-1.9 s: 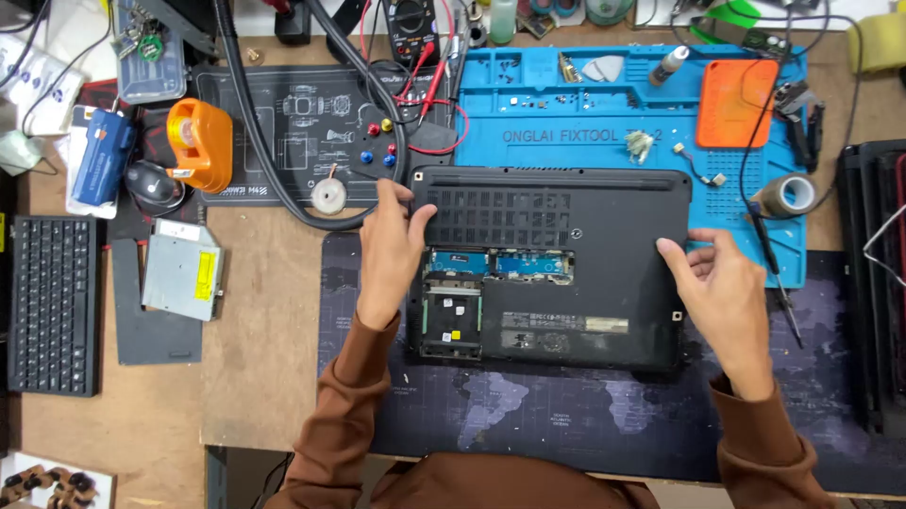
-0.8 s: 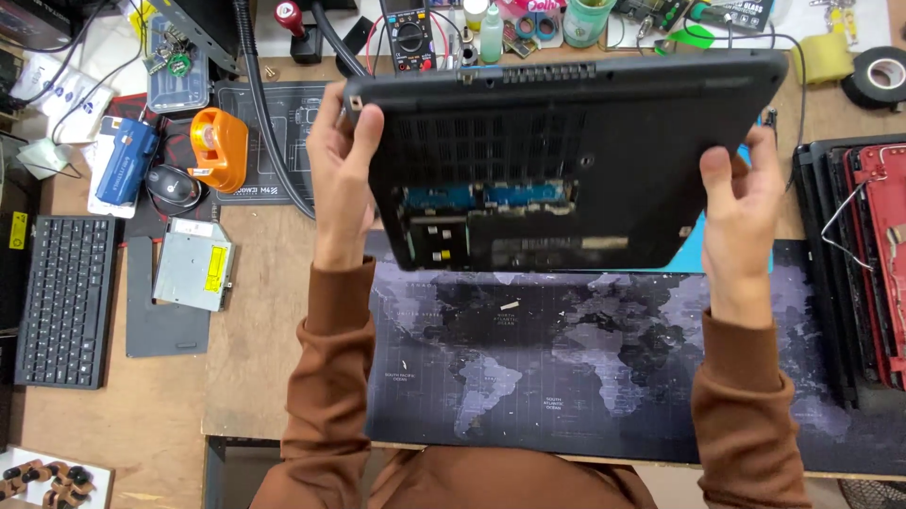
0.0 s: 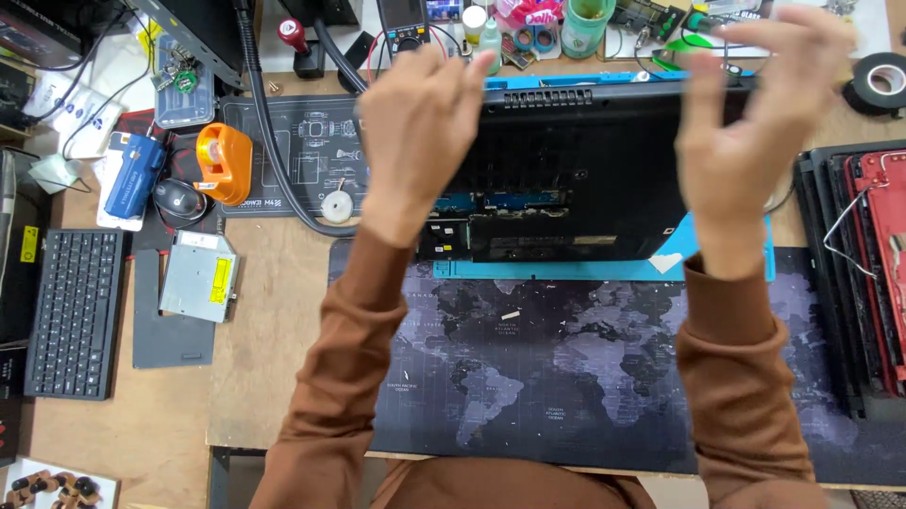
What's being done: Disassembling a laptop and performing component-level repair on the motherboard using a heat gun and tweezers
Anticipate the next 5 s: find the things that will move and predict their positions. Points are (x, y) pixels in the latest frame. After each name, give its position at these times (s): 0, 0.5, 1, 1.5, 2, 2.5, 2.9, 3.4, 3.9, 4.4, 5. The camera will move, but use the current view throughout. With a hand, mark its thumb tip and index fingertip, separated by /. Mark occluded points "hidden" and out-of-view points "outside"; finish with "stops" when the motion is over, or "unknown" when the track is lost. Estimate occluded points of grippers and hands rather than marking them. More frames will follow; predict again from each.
black laptop: (559, 177) (554, 184) (555, 182) (536, 189) (536, 184) (550, 192) (556, 197) (548, 188) (550, 188) (545, 177) (547, 231)
left hand: (489, 62)/(456, 107) (541, 28)/(513, 101) (562, 35)/(533, 102) (756, 41)/(682, 108) (753, 42)/(681, 110) (695, 109)/(649, 114) (489, 97)/(459, 144) (395, 162)/(340, 127) (385, 198)/(392, 172) (397, 201)/(410, 204) (414, 228)/(425, 252)
right hand: (698, 42)/(721, 38) (577, 24)/(594, 96) (708, 22)/(709, 107) (818, 20)/(736, 108) (772, 143)/(702, 180) (772, 176)/(694, 151) (776, 185)/(712, 141) (752, 170)/(716, 204) (734, 192)/(669, 219) (693, 182)/(670, 187) (682, 222)/(671, 234)

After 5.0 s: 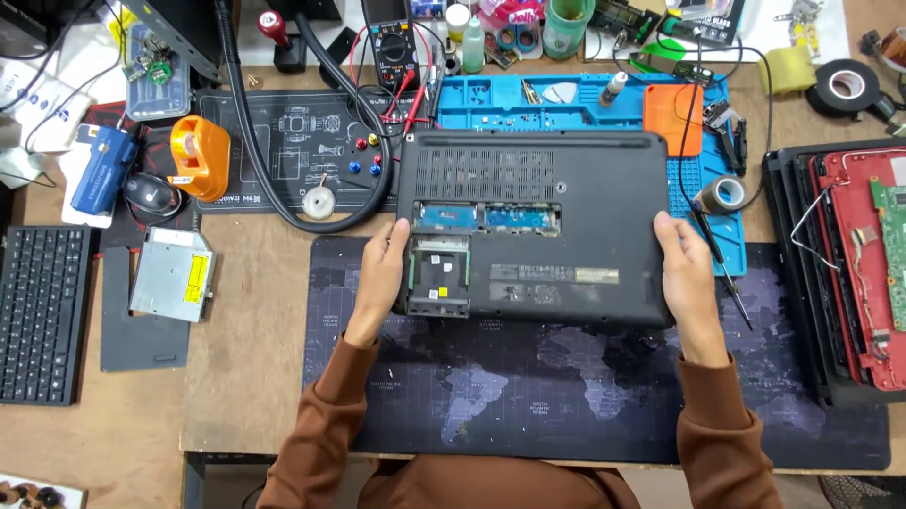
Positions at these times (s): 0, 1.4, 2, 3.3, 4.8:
black laptop: (532, 226) (533, 195) (548, 171) (550, 166) (558, 160)
left hand: (400, 222)/(411, 248) (536, 265)/(526, 237) (539, 203)/(536, 174) (666, 216)/(667, 183) (398, 150)/(421, 113)
right hand: (662, 218)/(651, 230) (680, 194)/(670, 196) (827, 260)/(731, 212) (856, 222)/(739, 208) (815, 154)/(714, 171)

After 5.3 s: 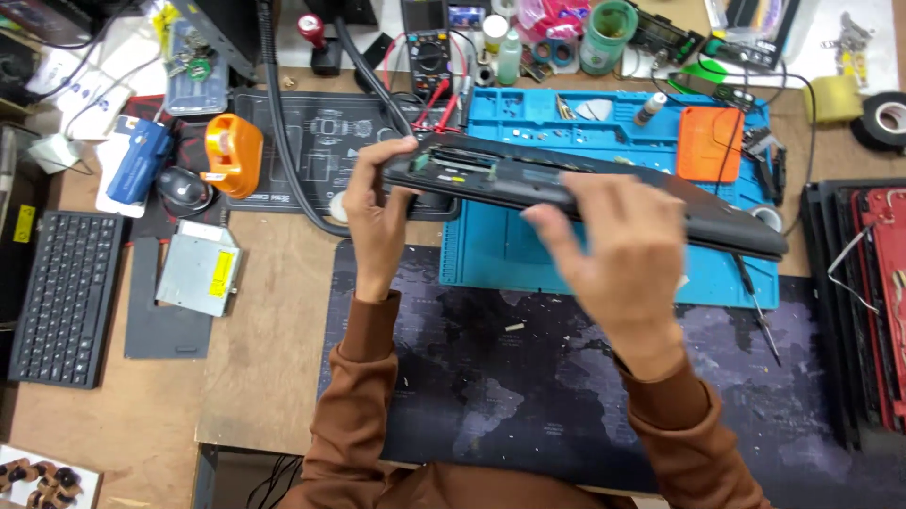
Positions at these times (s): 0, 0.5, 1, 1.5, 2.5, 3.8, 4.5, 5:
black laptop: (580, 194) (571, 204) (567, 212) (539, 244) (544, 247) (545, 246) (543, 249) (546, 257)
left hand: (413, 169)/(408, 143) (422, 193)/(412, 166) (435, 190)/(428, 161) (414, 229)/(427, 204) (556, 235)/(558, 182) (454, 206)/(441, 188) (439, 221)/(431, 188) (442, 236)/(442, 208)
right hand: (527, 214)/(565, 184) (479, 211)/(486, 174) (476, 239)/(484, 192) (531, 323)/(524, 289) (559, 291)/(574, 231) (598, 222)/(637, 174) (617, 218)/(658, 184) (672, 207)/(677, 198)

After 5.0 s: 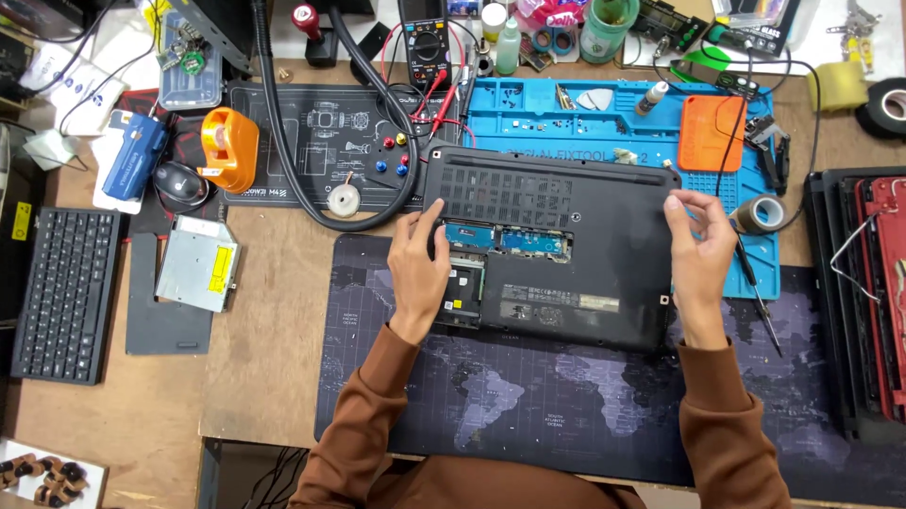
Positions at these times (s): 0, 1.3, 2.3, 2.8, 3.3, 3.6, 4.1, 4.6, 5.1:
black laptop: (545, 250) (545, 252) (549, 281) stops
black precision screwdriver: (752, 284) (752, 284) (752, 284) (745, 270) (739, 257) (718, 260) (666, 197) (601, 126) (596, 130)
left hand: (440, 230)/(440, 202) (463, 185)/(435, 176) (468, 217)/(447, 189) (516, 234)/(527, 192) (515, 233)/(524, 192) (512, 235)/(516, 193) (507, 237)/(508, 193) stops
right hand: (671, 199)/(677, 189) (633, 193)/(664, 165) (623, 214)/(646, 177) (726, 250)/(730, 222) (738, 269)/(742, 238) (716, 259)/(722, 240) (657, 208)/(667, 189) (587, 124)/(601, 117) (586, 127)/(581, 119)

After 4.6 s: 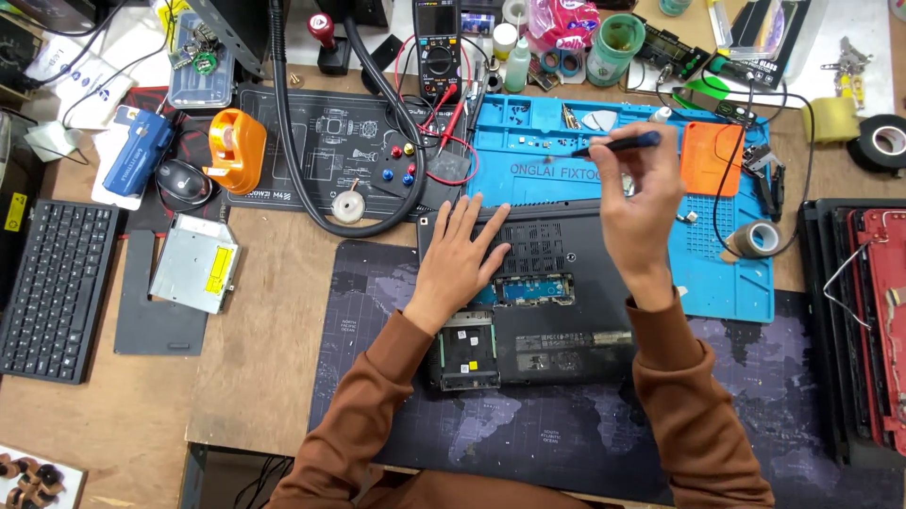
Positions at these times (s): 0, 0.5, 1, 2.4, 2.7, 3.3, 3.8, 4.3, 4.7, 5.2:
black laptop: (545, 294) (545, 294) (545, 294) (543, 298) (533, 297) (330, 283) (190, 307) (176, 307) (167, 334) (144, 322)
black precision screwdriver: (612, 146) (604, 149) (637, 159) (675, 212) stops
left hand: (509, 247)/(508, 206) (509, 244)/(508, 205) (510, 245)/(509, 204) (435, 256)/(420, 238) (418, 262)/(422, 238) (208, 298)/(206, 290) (91, 326)/(101, 328) (92, 327)/(66, 329) (92, 378)/(91, 388) (92, 406)/(111, 429)
right hand: (598, 142)/(612, 136) (596, 145)/(591, 138) (643, 172)/(634, 148) (630, 266)/(669, 255) (641, 273)/(664, 250) (468, 250)/(483, 255) (294, 276)/(326, 263) (284, 269)/(319, 268) (258, 262)/(293, 258) (219, 217)/(221, 202)

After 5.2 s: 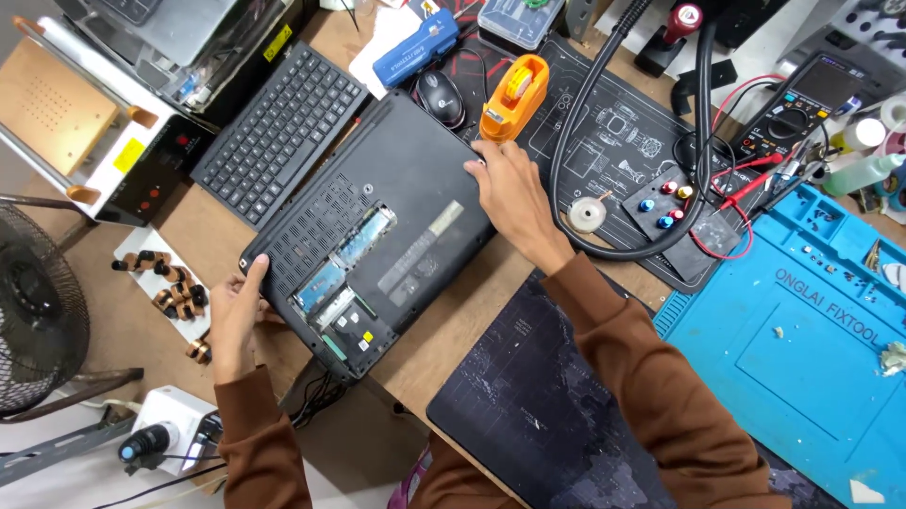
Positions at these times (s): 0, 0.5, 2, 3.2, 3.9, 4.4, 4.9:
black laptop: (371, 233) (378, 229) (589, 315) stops
left hand: (261, 262)/(260, 285) (272, 254)/(268, 292) (803, 376)/(828, 360) outside outside outside outside
right hand: (470, 163)/(473, 146) (471, 155)/(477, 143) (814, 417)/(844, 380) outside outside outside outside

